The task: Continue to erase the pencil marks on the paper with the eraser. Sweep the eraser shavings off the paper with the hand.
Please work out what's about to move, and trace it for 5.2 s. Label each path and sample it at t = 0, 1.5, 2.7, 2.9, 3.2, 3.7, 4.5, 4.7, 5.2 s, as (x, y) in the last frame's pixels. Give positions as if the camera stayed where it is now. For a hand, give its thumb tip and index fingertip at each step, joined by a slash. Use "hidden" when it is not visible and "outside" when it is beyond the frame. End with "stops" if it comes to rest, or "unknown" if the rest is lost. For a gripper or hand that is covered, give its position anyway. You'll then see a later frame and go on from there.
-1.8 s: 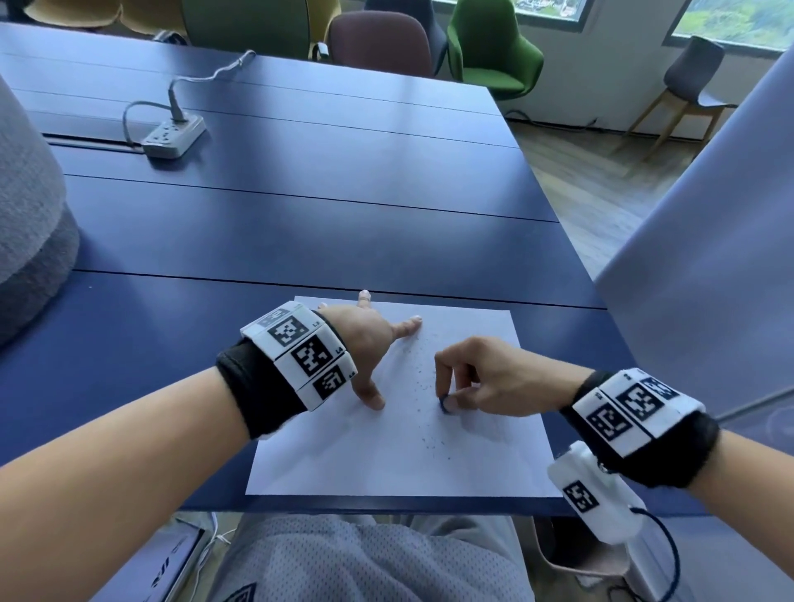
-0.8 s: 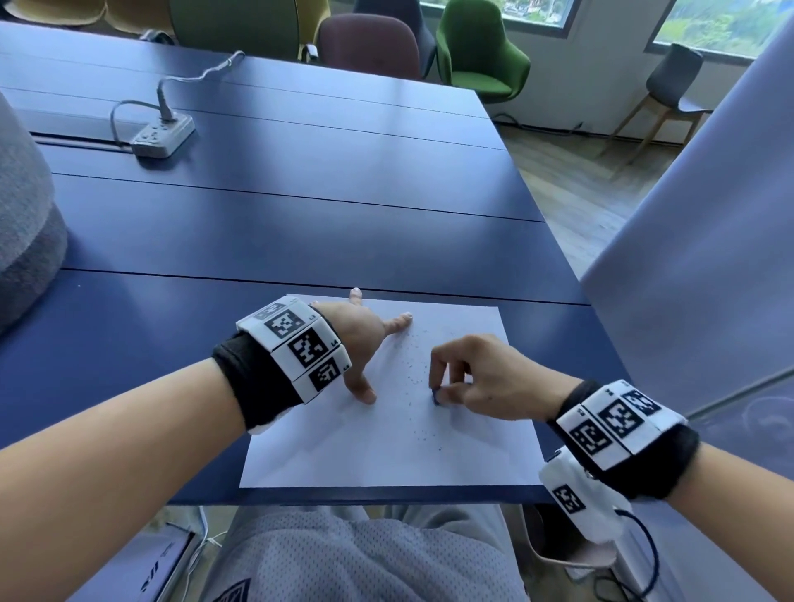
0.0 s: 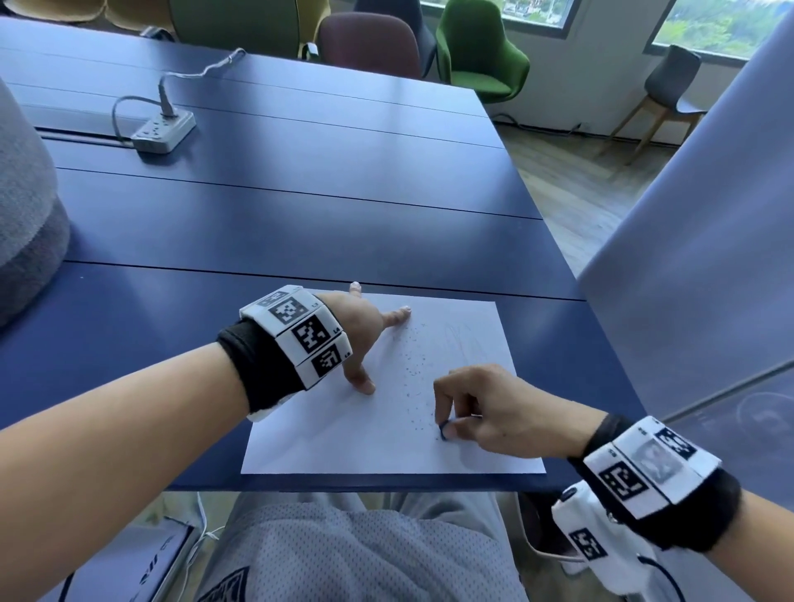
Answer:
small blue eraser: (444, 429) (500, 428) (495, 433) stops
left hand: (370, 394)/(407, 300) (413, 395)/(381, 304) (405, 410)/(346, 347) (412, 442)/(373, 377) (307, 361)/(240, 312) (484, 395)/(467, 334) (398, 382)/(363, 322) (442, 410)/(418, 342) (398, 359)/(383, 293)
right hand: (443, 428)/(442, 426) (487, 436)/(489, 426) (481, 440)/(483, 443) (482, 441)/(483, 442) (478, 451)/(481, 445) (480, 455)/(480, 432) (478, 448)/(483, 443) stops

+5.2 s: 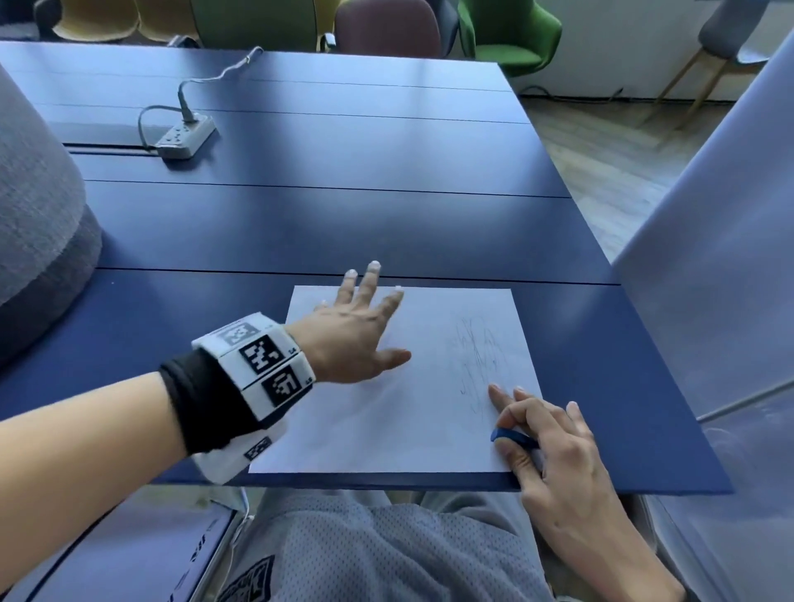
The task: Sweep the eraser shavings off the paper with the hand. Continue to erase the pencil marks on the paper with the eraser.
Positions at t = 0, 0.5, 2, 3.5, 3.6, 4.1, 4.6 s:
small blue eraser: (512, 436) (514, 342) (441, 293) (464, 310) (466, 306) (464, 316) (454, 343)
left hand: (411, 354)/(396, 286) (416, 382)/(435, 292) stops
right hand: (493, 445)/(497, 442) (507, 350)/(511, 346) (440, 296)/(449, 291) (464, 312)/(470, 306) (465, 310)/(472, 303) (462, 319)/(470, 312) (454, 348)/(461, 339)

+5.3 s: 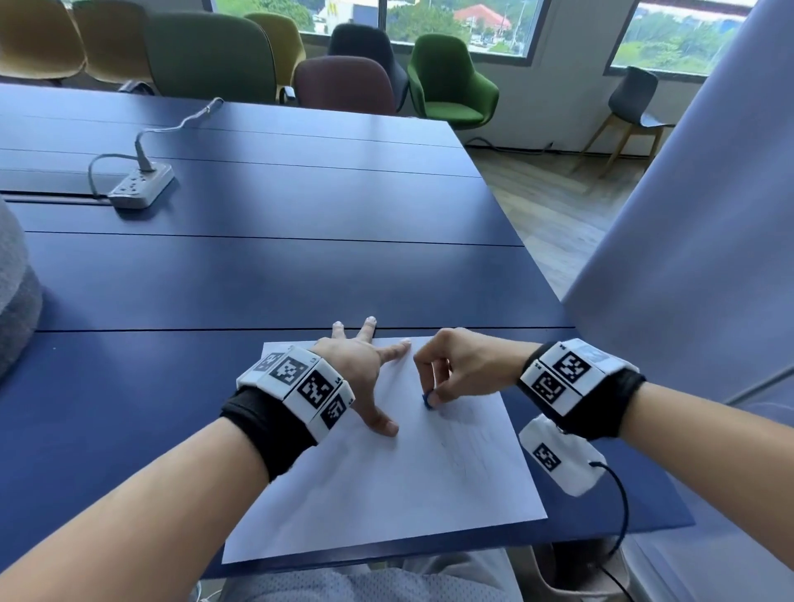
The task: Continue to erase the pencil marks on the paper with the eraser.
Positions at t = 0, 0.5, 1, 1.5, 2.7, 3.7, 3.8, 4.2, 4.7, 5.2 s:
small blue eraser: (428, 400) (433, 415) (427, 398) (443, 436) (445, 436) (434, 440) (444, 464) (451, 462) (451, 446) (442, 391)
right hand: (426, 405)/(432, 395) (431, 418)/(438, 410) (428, 402)/(433, 395) (443, 437)/(448, 431) (445, 439)/(452, 433) (437, 448)/(443, 441) (446, 469)/(452, 462) (450, 464)/(456, 458) (454, 450)/(462, 445) (443, 396)/(447, 388)

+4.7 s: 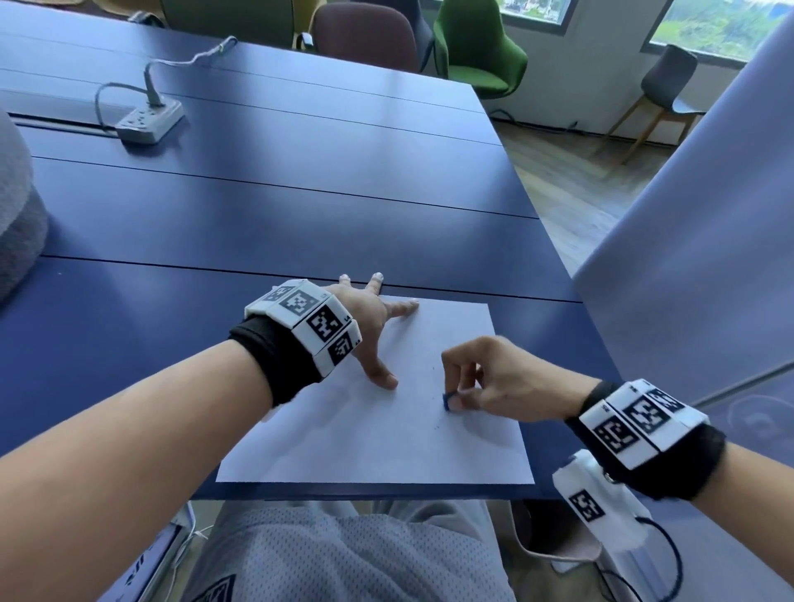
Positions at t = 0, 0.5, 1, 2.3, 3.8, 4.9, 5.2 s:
small blue eraser: (449, 401) (444, 349) (444, 346) (453, 323) (442, 365) (461, 363) (455, 362)
right hand: (451, 406)/(461, 400) (445, 354)/(450, 346) (442, 348)/(446, 343) (453, 325)/(457, 322) (443, 367)/(445, 361) (460, 365)/(467, 364) (452, 364)/(459, 362)

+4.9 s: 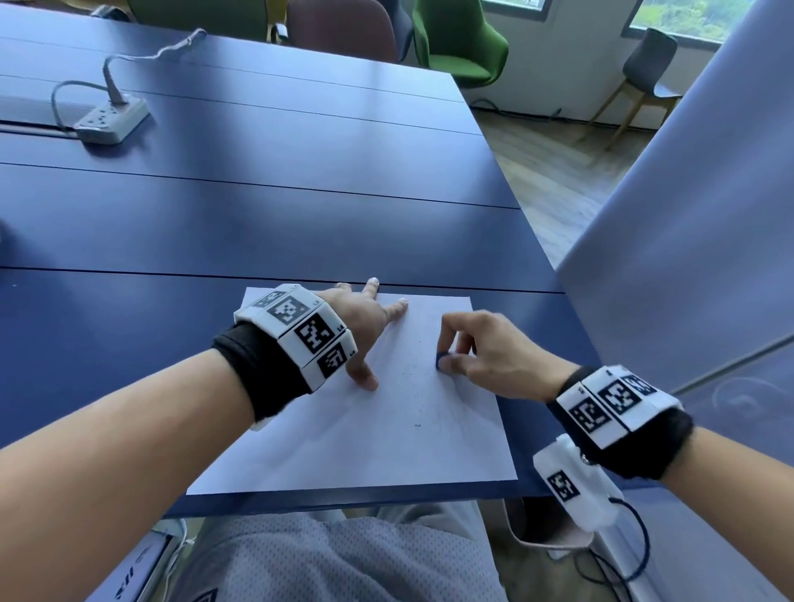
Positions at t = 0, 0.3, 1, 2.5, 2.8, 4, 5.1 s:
small blue eraser: (440, 361) (435, 361) (444, 391) (436, 442) (433, 441) (464, 379) (443, 319)
left hand: (367, 392)/(402, 298) (368, 391)/(401, 298) (374, 404)/(419, 338) (381, 465)/(437, 346) (381, 464)/(437, 345) (396, 444)/(420, 338) (404, 412)/(429, 307)
right hand: (440, 364)/(446, 362) (432, 363)/(438, 360) (441, 394)/(446, 393) (433, 441)/(444, 441) (431, 438)/(440, 440) (465, 381)/(470, 378) (442, 321)/(445, 318)

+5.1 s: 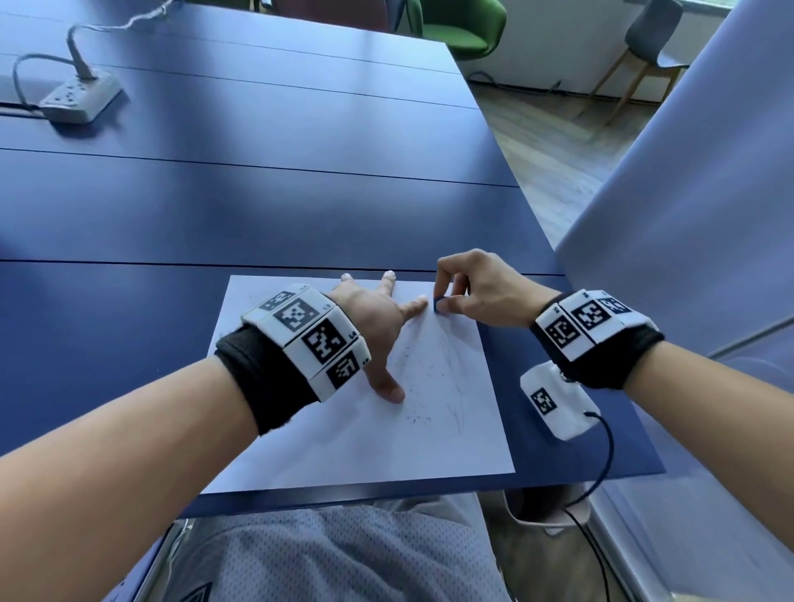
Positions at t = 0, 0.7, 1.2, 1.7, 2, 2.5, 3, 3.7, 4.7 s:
small blue eraser: (438, 305) (436, 319) (447, 348) (448, 326) (449, 326) (453, 373) (451, 331) (454, 337) (449, 380)
left hand: (399, 404)/(424, 292) (400, 402)/(423, 292) (399, 406)/(423, 294) (402, 401)/(425, 292) (400, 404)/(426, 292) (399, 403)/(422, 291) (401, 403)/(424, 291) (400, 405)/(424, 293) (402, 431)/(450, 316)
right hand: (438, 307)/(441, 304) (434, 322)/(439, 318) (445, 349)/(448, 344) (449, 326)/(452, 324) (449, 325)/(452, 324) (452, 377)/(454, 373) (450, 332)/(455, 330) (459, 338)/(458, 337) (452, 385)/(453, 381)

